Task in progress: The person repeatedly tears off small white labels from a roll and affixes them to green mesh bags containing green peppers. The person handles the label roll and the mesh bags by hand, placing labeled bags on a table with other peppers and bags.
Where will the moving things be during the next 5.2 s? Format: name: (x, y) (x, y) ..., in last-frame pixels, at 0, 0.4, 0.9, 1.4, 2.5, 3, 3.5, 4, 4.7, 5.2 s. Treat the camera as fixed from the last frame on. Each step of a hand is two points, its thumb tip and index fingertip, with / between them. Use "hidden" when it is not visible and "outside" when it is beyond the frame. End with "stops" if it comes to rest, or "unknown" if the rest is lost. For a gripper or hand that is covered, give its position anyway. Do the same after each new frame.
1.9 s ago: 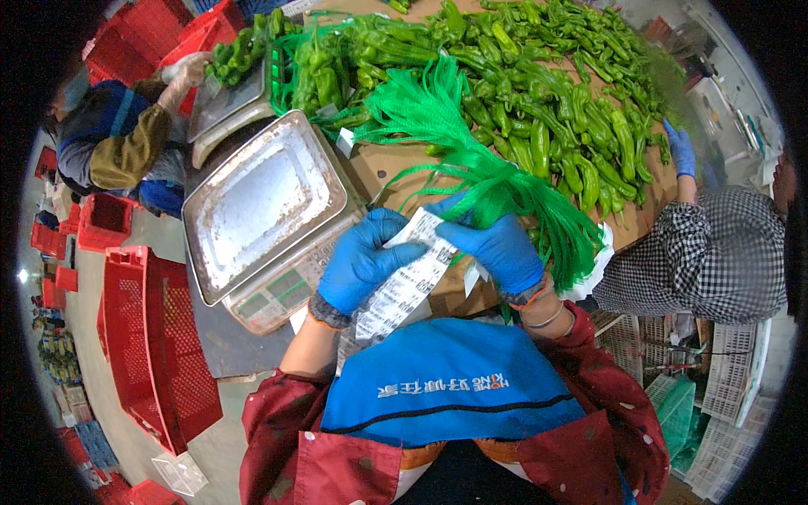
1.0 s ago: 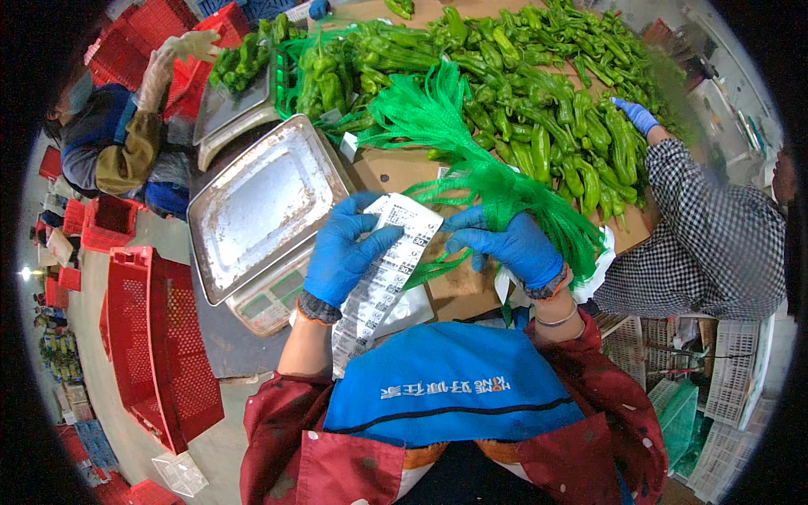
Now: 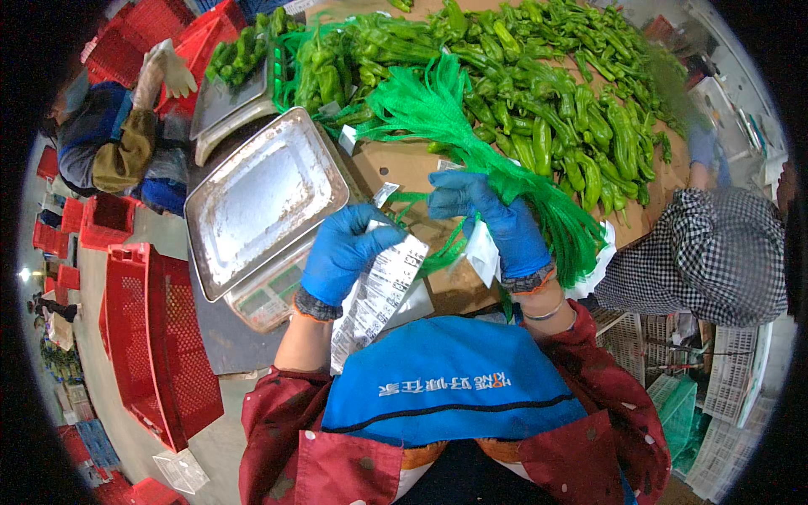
strip of white printed labels: (380, 292) (402, 297) (384, 290) (375, 287) (389, 280) (411, 293) (399, 289) (396, 291) (396, 287) (401, 276)
left hand: (396, 236)/(393, 235) (434, 268)/(429, 255) (407, 242)/(409, 230) (398, 237)/(394, 186) (410, 226)/(405, 220) (435, 274)/(435, 257) (421, 259)/(420, 249) (420, 266)/(421, 245) (420, 263)/(423, 245) (416, 260)/(414, 240)
right hand: (485, 179)/(443, 176) (478, 179)/(442, 165) (470, 207)/(456, 194) (450, 260)/(436, 248) (425, 244)/(428, 227) (450, 191)/(452, 182) (451, 224)/(444, 223) (453, 231)/(452, 230) (446, 244)/(441, 245) (448, 237)/(456, 229)

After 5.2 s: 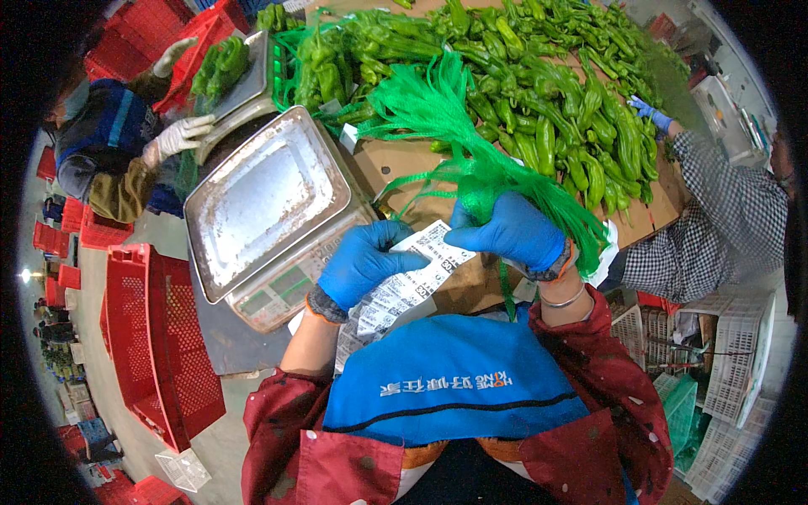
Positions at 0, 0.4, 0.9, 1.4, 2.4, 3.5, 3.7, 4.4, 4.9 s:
strip of white printed labels: (407, 280) (379, 295) (397, 290) (380, 281) (377, 284) (397, 288) (396, 288) (393, 292) (378, 300)
left hand: (421, 264)/(419, 244) (389, 267)/(385, 262) (417, 258)/(416, 248) (388, 235)/(387, 225) (395, 237)/(402, 228) (430, 250)/(428, 232) (431, 249)/(430, 231) (423, 242)/(421, 234) (399, 269)/(401, 258)
right hand: (454, 240)/(461, 233) (462, 229)/(472, 225) (442, 246)/(422, 215) (421, 239)/(411, 222) (480, 165)/(439, 168) (447, 219)/(436, 215) (443, 225)/(433, 215) (440, 241)/(431, 236) (468, 205)/(464, 193)

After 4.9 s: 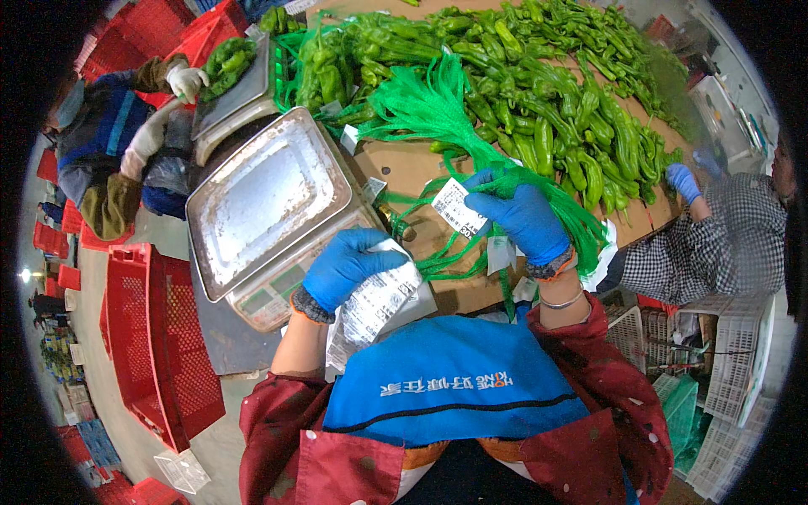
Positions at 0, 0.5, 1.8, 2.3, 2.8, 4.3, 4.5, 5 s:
strip of white printed labels: (379, 297) (393, 280) (417, 308) (400, 293) (401, 285) (380, 289) (392, 282) (382, 276)
left hand: (399, 266)/(401, 256) (412, 239)/(412, 231) (443, 276)/(438, 266) (425, 252)/(424, 239) (420, 239)/(414, 224) (403, 247)/(405, 223) (414, 245)/(409, 236) (396, 231)/(398, 218)
right hand: (468, 203)/(463, 191) (446, 245)/(443, 235) (453, 175)/(433, 163) (441, 222)/(434, 206) (438, 226)/(431, 219) (442, 219)/(441, 206) (440, 235)/(435, 220) (415, 239)/(409, 216)

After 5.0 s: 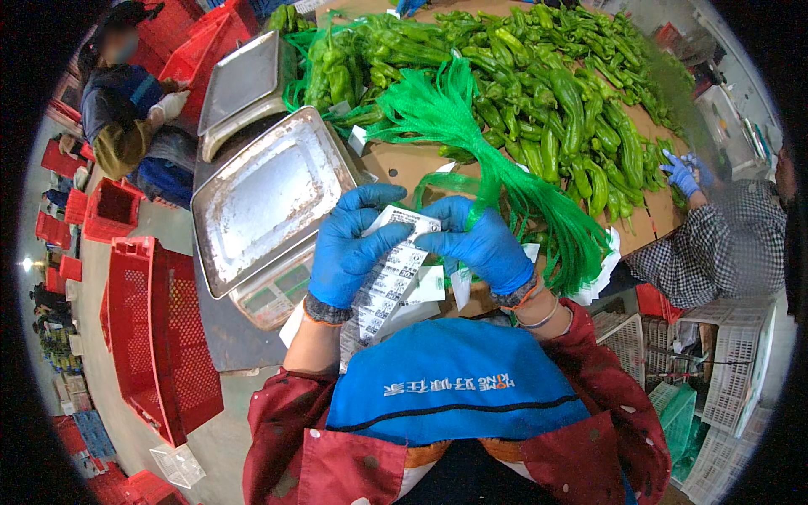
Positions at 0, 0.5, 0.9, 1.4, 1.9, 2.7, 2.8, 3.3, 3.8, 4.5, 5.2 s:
strip of white printed labels: (388, 278) (386, 272) (412, 285) (411, 279) (407, 281) (400, 296) (397, 297) (344, 294) (440, 298) (401, 276) (403, 271)
left hand: (403, 232)/(405, 220) (403, 222)/(399, 219) (436, 238)/(430, 233) (429, 234)/(428, 226) (425, 226)/(418, 224) (422, 268)/(419, 254) (418, 273)/(413, 263) (319, 264)/(324, 248) (497, 279)/(495, 268) (436, 230)/(437, 227) (433, 226)/(435, 224)
right hand: (421, 241)/(416, 218) (467, 185)/(448, 173) (452, 200)/(435, 186) (445, 213)/(432, 206) (438, 229)/(424, 220) (434, 255)/(434, 232) (440, 269)/(439, 246) (544, 259)/(543, 252) (543, 262)/(549, 262) (528, 302)/(522, 289) (502, 201)/(514, 189)

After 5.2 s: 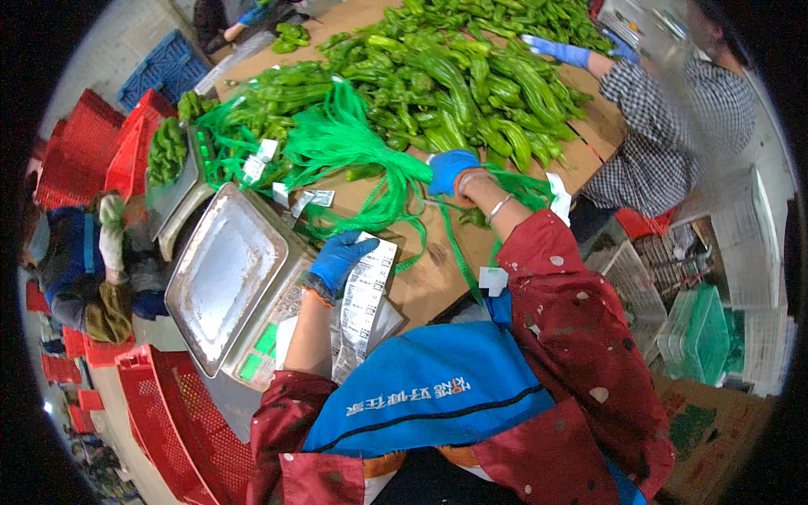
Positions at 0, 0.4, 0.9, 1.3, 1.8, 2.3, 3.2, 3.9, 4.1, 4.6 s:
strip of white printed labels: (362, 294) (361, 296) (353, 306) (383, 269) (367, 250) (351, 240) (387, 276) (383, 267) (378, 265) (391, 265)
bundle of green mesh bags: (401, 164) (405, 150) (396, 152) (398, 138) (389, 170) (397, 170) (397, 174) (403, 179) (398, 175) (393, 170)
left hand: (373, 243)/(374, 241) (373, 242)/(376, 241) (375, 268)/(388, 267) (401, 208)/(405, 189) (364, 171)/(388, 158) (347, 136)/(365, 133) (394, 204)/(410, 201) (387, 190)/(400, 189) (378, 191)/(389, 186) (397, 198)/(409, 193)
right hand: (432, 193)/(441, 177) (430, 167)/(435, 176) (419, 173)/(420, 180) (422, 161)/(423, 164) (406, 228)/(399, 231) (494, 295)/(458, 287) (464, 254)/(456, 255) (448, 199)/(438, 191) (426, 203)/(424, 191) (421, 192)/(410, 175)

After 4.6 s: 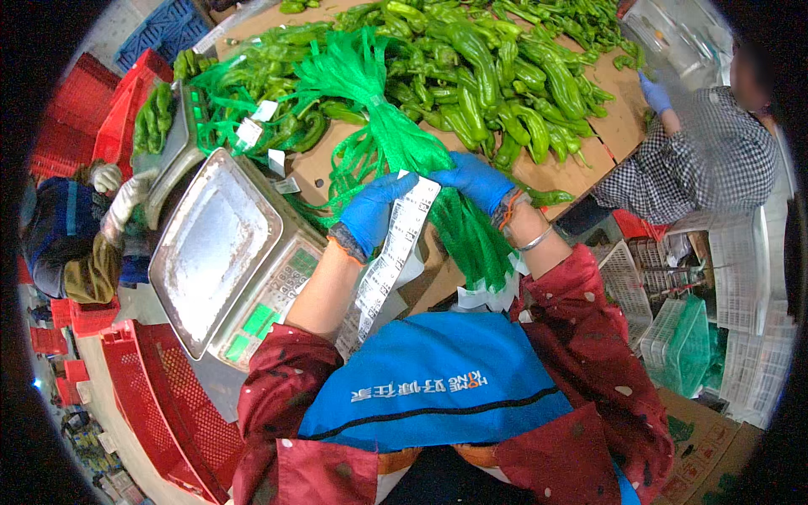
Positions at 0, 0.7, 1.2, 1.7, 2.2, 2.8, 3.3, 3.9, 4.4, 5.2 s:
strip of white printed labels: (393, 249) (349, 241) (312, 232) (288, 230) (331, 228) (335, 231) (237, 276) (365, 297) (365, 286) (368, 299)
bundle of green mesh bags: (401, 145) (403, 128) (403, 144) (404, 139) (420, 147) (404, 146) (419, 147) (414, 149) stops
left hand: (405, 178)/(419, 173) (336, 142)/(352, 148) (319, 132)/(338, 133) (310, 123)/(322, 130) (346, 118)/(365, 124) (347, 111)/(374, 109) (190, 180)/(213, 180) (384, 246)/(386, 232) (377, 230)/(378, 225) (390, 247)/(389, 228)
right hand: (432, 173)/(420, 152) (452, 164)/(436, 165) (478, 192)/(465, 180) (483, 156)/(477, 141) (458, 223)/(458, 201) (399, 278)/(390, 271) (441, 210)/(427, 218) (403, 211)/(387, 197) (401, 215)/(403, 198) (394, 203)/(393, 186)

